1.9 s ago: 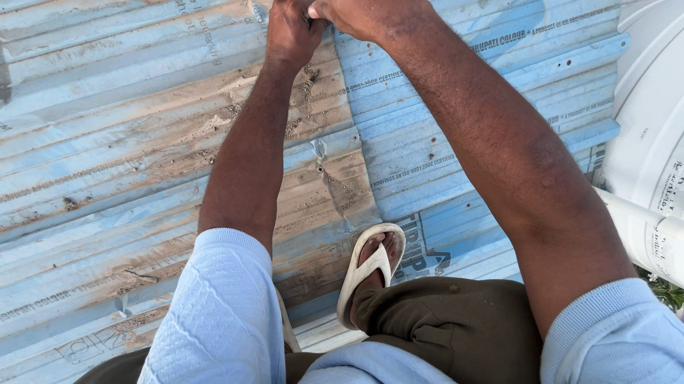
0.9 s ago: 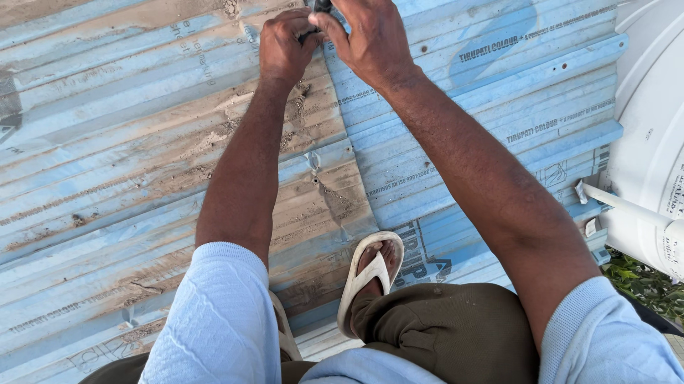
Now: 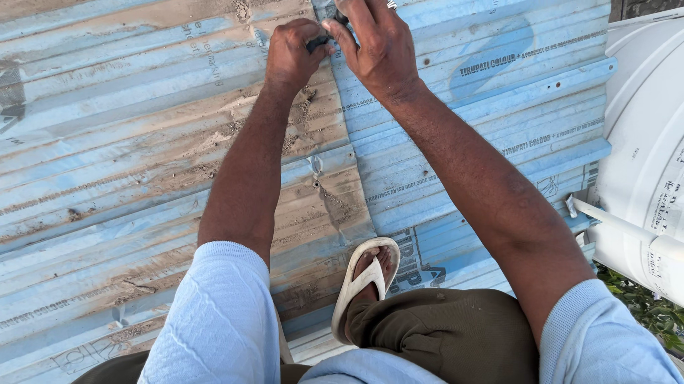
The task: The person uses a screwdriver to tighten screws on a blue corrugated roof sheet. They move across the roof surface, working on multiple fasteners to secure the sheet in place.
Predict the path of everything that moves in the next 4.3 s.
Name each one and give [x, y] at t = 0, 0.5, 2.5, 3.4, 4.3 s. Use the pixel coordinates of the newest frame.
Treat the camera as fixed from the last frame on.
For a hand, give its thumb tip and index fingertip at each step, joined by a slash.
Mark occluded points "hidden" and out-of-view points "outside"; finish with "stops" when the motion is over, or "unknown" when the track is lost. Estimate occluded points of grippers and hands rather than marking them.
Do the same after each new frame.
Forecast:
black-handled screwdriver: [338, 19] [327, 22] [336, 23] [321, 26] [435, 65]
left hand: [333, 49]/[322, 33] [328, 35]/[323, 33] [330, 45]/[322, 37] [317, 49]/[322, 39] [320, 51]/[329, 43]

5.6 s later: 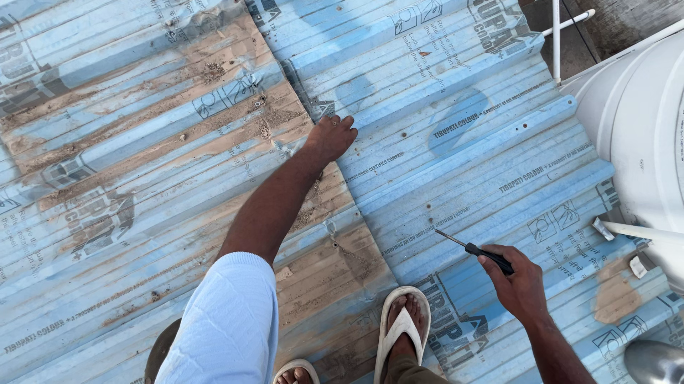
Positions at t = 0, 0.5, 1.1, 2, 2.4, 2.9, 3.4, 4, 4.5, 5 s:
black-handled screwdriver: [474, 251] [467, 271] [471, 301] [482, 306] [486, 302] [538, 225] [603, 126] [573, 112] [563, 117] [565, 117]
rusty roofing screw: hidden hidden hidden hidden hidden hidden [571, 105] [565, 93] [555, 99] [556, 100]
left hand: [340, 147]/[348, 136] [264, 206]/[265, 179] [279, 264]/[266, 232] [275, 262]/[276, 233] [284, 233]/[279, 209] [457, 171]/[451, 140] [459, 173]/[451, 149] [455, 176]/[447, 153] stops
right hand: [483, 260]/[486, 250] [473, 280]/[474, 265] [472, 319]/[477, 302] [492, 312]/[496, 315] [496, 296]/[496, 295] [494, 288]/[496, 295] [619, 132]/[619, 130] [598, 108]/[578, 124] [591, 115]/[575, 128] [595, 114]/[579, 126]

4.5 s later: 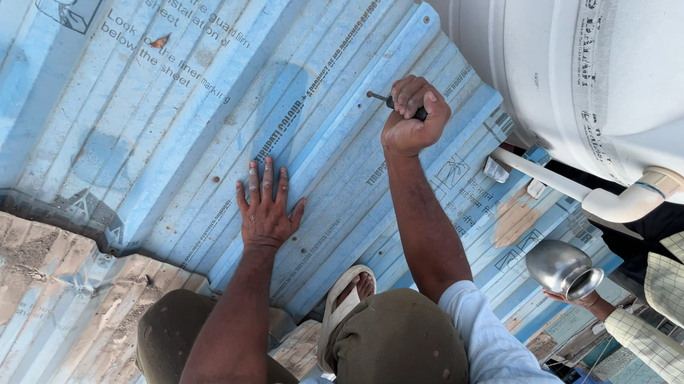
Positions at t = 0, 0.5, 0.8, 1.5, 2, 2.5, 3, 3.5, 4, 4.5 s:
black-handled screwdriver: [394, 103] [398, 102] [406, 88] [392, 96] [386, 94] [385, 97] [394, 98] [388, 101] [381, 104] [376, 106]
rusty roofing screw: [369, 94] [371, 94] [370, 94] [363, 91] [360, 93] [353, 97] [366, 98] [370, 98] [374, 98] hidden
left hand: [304, 200]/[284, 169] [303, 199]/[283, 170] [304, 200]/[284, 169] [304, 199]/[284, 169] [307, 200]/[286, 169] [306, 201]/[287, 169] [307, 202]/[283, 169] [306, 199]/[280, 168] [322, 81]/[319, 55] [369, 106]/[380, 86]
right hand: [429, 96]/[415, 115] [437, 89]/[420, 108] [461, 62]/[434, 65] [389, 89]/[392, 106] [396, 96]/[400, 103] [402, 108]/[396, 90] [402, 100]/[408, 100] [377, 93]/[392, 85] [383, 100]/[402, 97] [387, 109]/[393, 114]

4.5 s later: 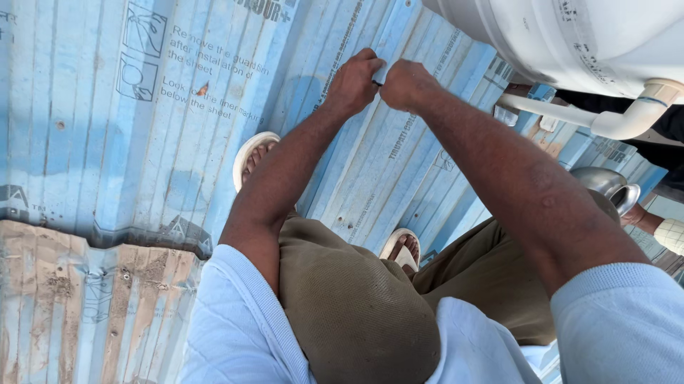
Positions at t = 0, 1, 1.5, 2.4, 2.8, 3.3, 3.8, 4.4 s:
black-handled screwdriver: [381, 84] [377, 81] [376, 69] [401, 83] [381, 74] [393, 76] [389, 77] [385, 81]
left hand: [375, 85]/[381, 65] [370, 80]/[371, 78] [373, 76]/[378, 66] [378, 83]/[377, 74] [375, 81]/[376, 72] [375, 83]/[374, 67] [371, 85]/[367, 63] [370, 84]/[367, 62]
right hand: [391, 84]/[398, 86] [382, 86]/[388, 98] [386, 74]/[392, 62] [404, 79]/[415, 91] [398, 90]/[399, 77] [397, 86]/[409, 89] [403, 86]/[411, 88] [395, 93]/[400, 87]

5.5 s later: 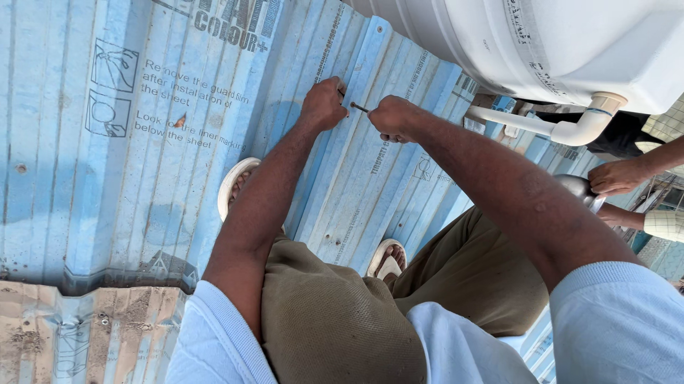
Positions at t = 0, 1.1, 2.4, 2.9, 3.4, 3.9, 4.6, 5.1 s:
right hand: [374, 114]/[381, 130] [384, 124]/[390, 122] [377, 121]/[390, 120] [380, 128]/[384, 120] [373, 118]/[380, 125] [380, 130]/[382, 111] [376, 128]/[386, 119] [379, 126]/[387, 121]

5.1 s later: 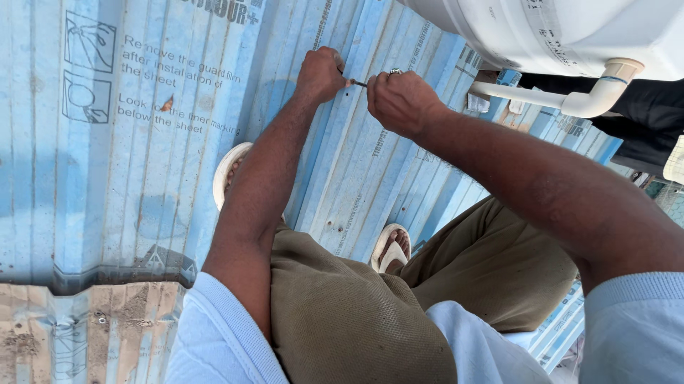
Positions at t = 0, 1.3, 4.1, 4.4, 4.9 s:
black-handled screwdriver: [369, 85] [367, 84] hidden [511, 70] outside
left hand: [352, 82]/[339, 70] [352, 80]/[341, 69] [475, 109]/[466, 82] [362, 105]/[351, 82] [358, 74]/[371, 29]
right hand: [383, 102]/[391, 96] [377, 105]/[373, 89] unknown

